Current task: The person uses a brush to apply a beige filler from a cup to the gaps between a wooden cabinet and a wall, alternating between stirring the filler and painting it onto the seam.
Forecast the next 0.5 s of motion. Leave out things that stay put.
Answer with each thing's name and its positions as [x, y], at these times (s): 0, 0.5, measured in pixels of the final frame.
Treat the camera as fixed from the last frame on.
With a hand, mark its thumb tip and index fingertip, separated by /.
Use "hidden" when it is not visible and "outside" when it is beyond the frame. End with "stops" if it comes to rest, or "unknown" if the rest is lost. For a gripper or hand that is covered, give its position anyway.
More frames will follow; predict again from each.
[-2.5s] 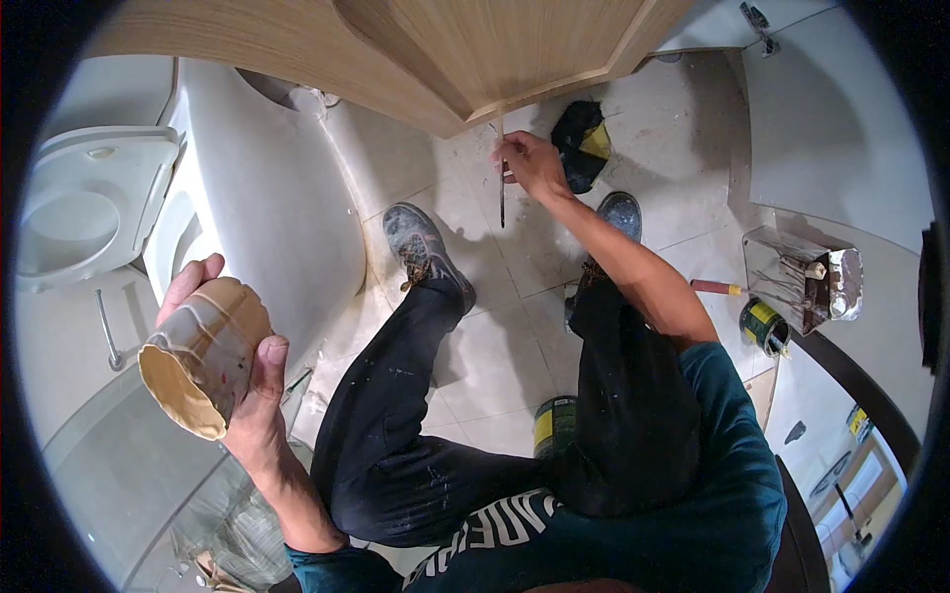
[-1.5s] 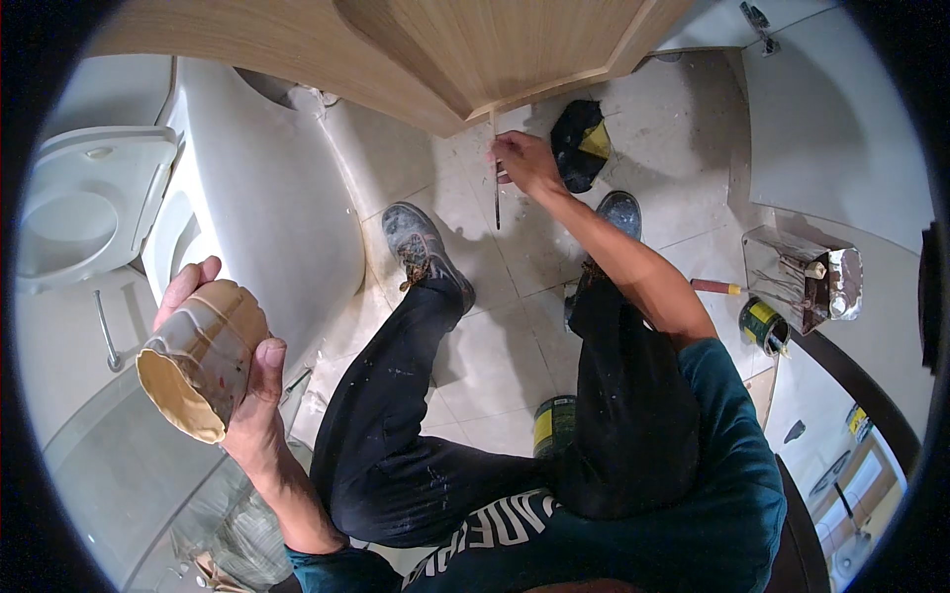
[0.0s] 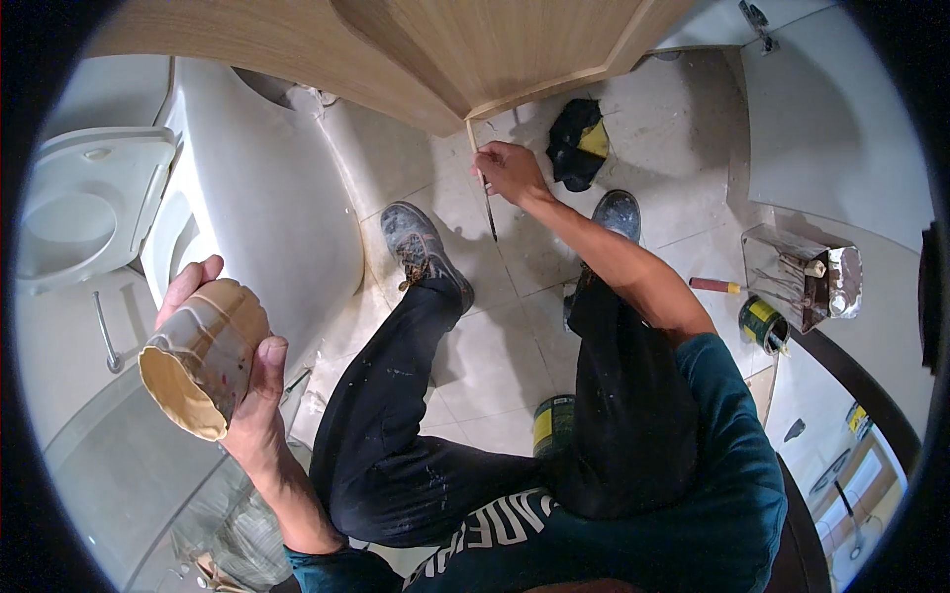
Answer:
thin paintbrush: [482, 179] [498, 199]
right hand: [476, 157]/[472, 160] [496, 177]/[490, 176]

